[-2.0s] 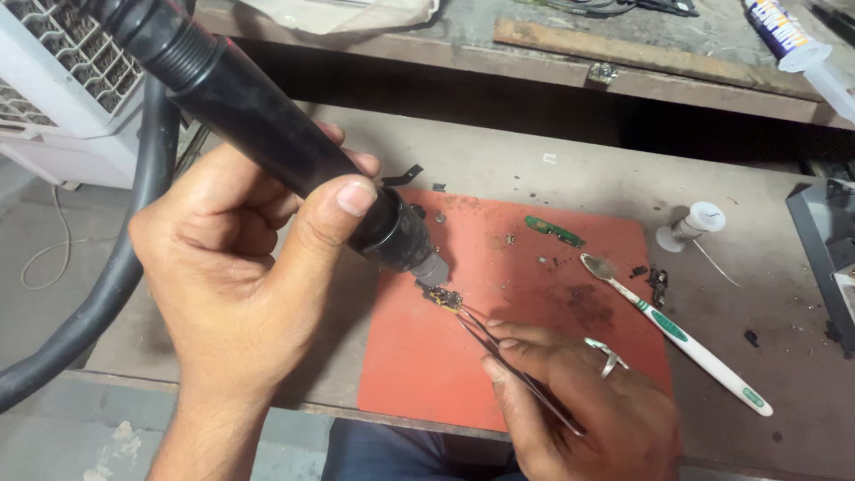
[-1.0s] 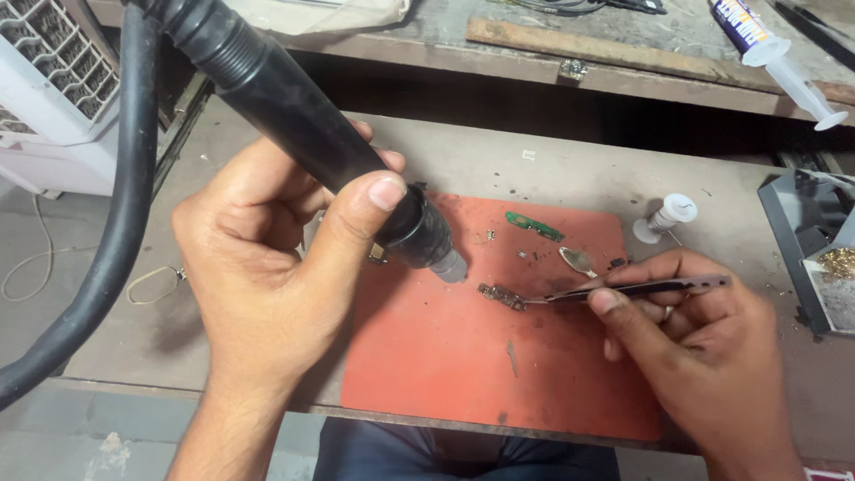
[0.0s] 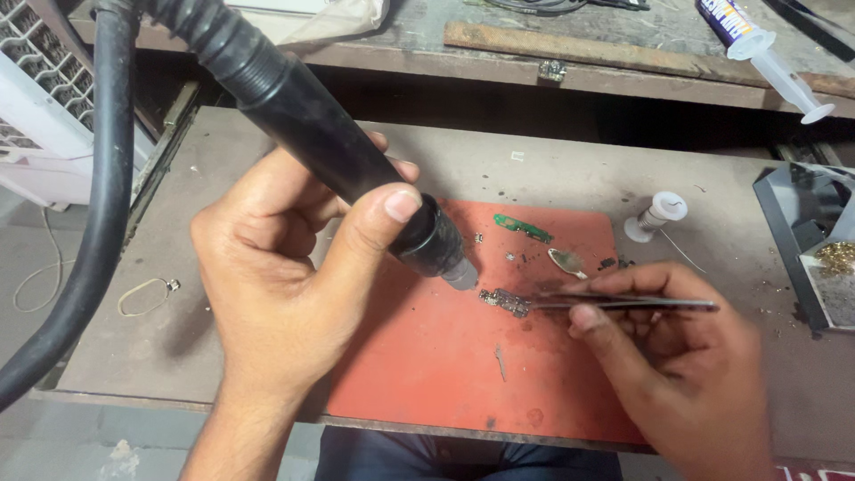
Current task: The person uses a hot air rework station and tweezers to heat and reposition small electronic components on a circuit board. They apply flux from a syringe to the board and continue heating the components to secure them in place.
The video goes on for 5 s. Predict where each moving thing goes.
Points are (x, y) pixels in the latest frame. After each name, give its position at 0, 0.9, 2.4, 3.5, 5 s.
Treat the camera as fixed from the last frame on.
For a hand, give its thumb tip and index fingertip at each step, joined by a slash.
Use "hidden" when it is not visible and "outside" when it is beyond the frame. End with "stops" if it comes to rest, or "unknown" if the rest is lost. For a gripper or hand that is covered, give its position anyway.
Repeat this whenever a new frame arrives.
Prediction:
black hot air gun: (334, 147) (340, 149) (386, 159) stops
metal tweezers: (621, 303) (616, 296) (594, 312) stops
left hand: (405, 196)/(380, 147) (409, 196)/(385, 150) (443, 204)/(426, 173) (451, 208)/(434, 173) (449, 207)/(435, 178)
right hand: (588, 315)/(597, 287) (590, 302)/(600, 282) (569, 327)/(571, 298) (565, 324)/(566, 299) (563, 324)/(563, 299)

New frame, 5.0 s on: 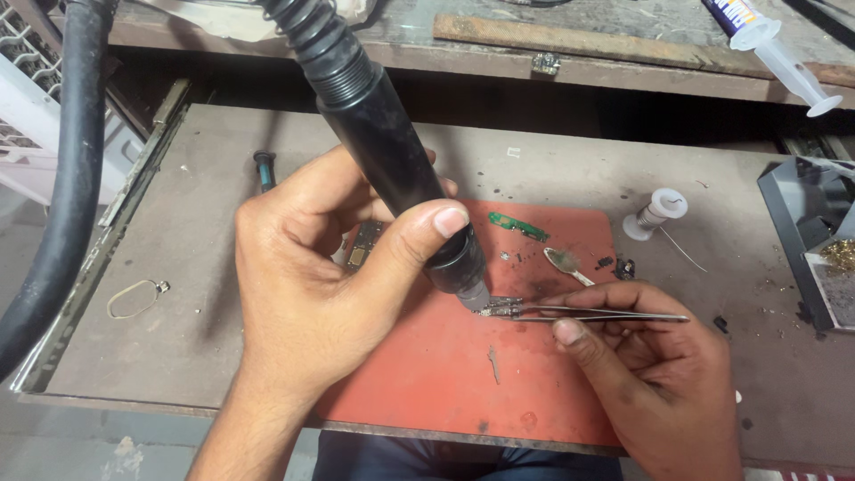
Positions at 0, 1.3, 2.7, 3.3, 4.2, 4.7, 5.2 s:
black hot air gun: (389, 162) (392, 163) (376, 154) (395, 171) (361, 160) (367, 159) (374, 159)
left hand: (451, 211)/(436, 181) (455, 212)/(437, 175) (443, 208)/(425, 175) (459, 218)/(441, 178) (425, 210)/(408, 177) (434, 211)/(413, 172) (442, 211)/(424, 180)

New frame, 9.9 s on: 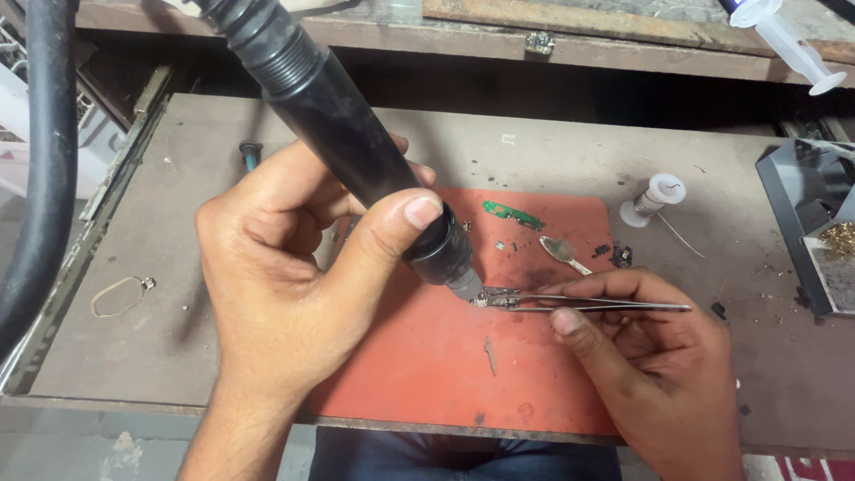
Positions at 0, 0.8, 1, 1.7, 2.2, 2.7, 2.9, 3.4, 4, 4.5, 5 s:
black hot air gun: (349, 143) (349, 144) (351, 143) (356, 147) (350, 146) (350, 145) (349, 143) (344, 138) (337, 135) (333, 132) (345, 134)
metal tweezers: (590, 303) (583, 302) (584, 302) (580, 304) (582, 302) (580, 303) (580, 302) (595, 297) (563, 249) (600, 258) (589, 301)
left hand: (417, 209)/(400, 173) (417, 207)/(399, 177) (424, 201)/(405, 177) (429, 205)/(406, 173) (421, 205)/(402, 176) (423, 204)/(404, 177) (425, 200)/(405, 173) (423, 195)/(399, 174) (416, 185)/(392, 144) (414, 186)/(390, 140) (424, 194)/(405, 165)
right hand: (562, 318)/(563, 290) (563, 317)/(561, 291) (562, 316)/(559, 290) (561, 319)/(558, 290) (562, 318)/(562, 290) (560, 318)/(557, 289) (561, 318)/(558, 289) (568, 309)/(572, 285) (539, 255)/(542, 239) (561, 266)/(569, 244) (566, 314)/(567, 289)

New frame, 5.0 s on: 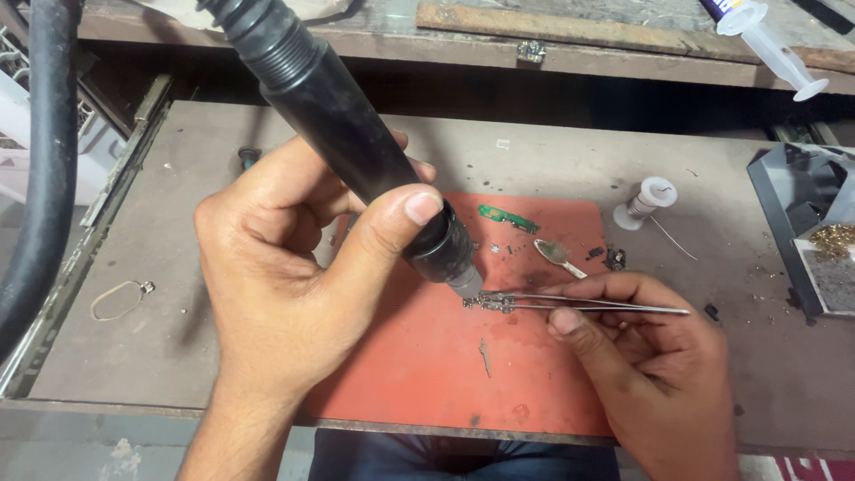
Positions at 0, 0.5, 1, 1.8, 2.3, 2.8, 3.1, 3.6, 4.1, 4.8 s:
black hot air gun: (346, 140) (356, 143) (362, 148) (360, 147) (357, 148) (340, 142) (346, 140) (347, 148) (334, 140) (326, 138)
metal tweezers: (588, 305) (587, 306) (587, 304) (589, 304) (593, 299) (573, 259) (577, 270) (576, 278) (583, 268) (580, 276)
left hand: (424, 199)/(405, 170) (432, 196)/(412, 180) (435, 201)/(416, 171) (433, 203)/(414, 170) (427, 202)/(408, 173) (416, 200)/(397, 167) (421, 195)/(402, 169) (419, 207)/(398, 171) (415, 196)/(387, 142) (413, 194)/(382, 137)
right hand: (565, 318)/(565, 293) (564, 318)/(562, 290) (562, 316)/(561, 290) (563, 314)/(561, 289) (570, 309)/(571, 284) (545, 269)/(545, 247) (551, 279)/(553, 252) (550, 285)/(548, 268) (548, 274)/(541, 257) (534, 276)/(516, 262)

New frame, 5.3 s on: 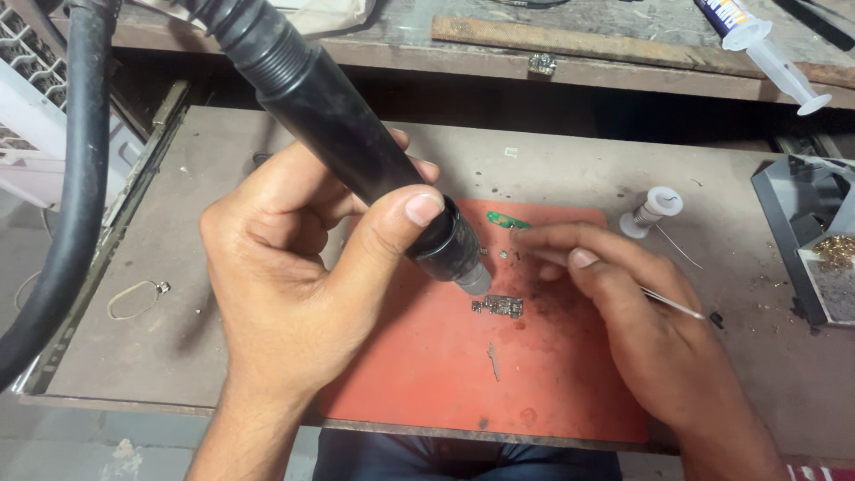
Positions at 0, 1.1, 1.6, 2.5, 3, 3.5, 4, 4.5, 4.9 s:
metal tweezers: (615, 277) (614, 269) (581, 287) (618, 287) (639, 284) (663, 286) (702, 275) (722, 264) (682, 257)
right hand: (583, 253)/(531, 243) (614, 224)/(545, 209) (565, 265)/(527, 270) (547, 277)/(541, 256) (567, 261)/(538, 238) (604, 234)/(547, 211) (575, 265)/(561, 243) (573, 256)/(579, 237) (541, 250)/(548, 240)

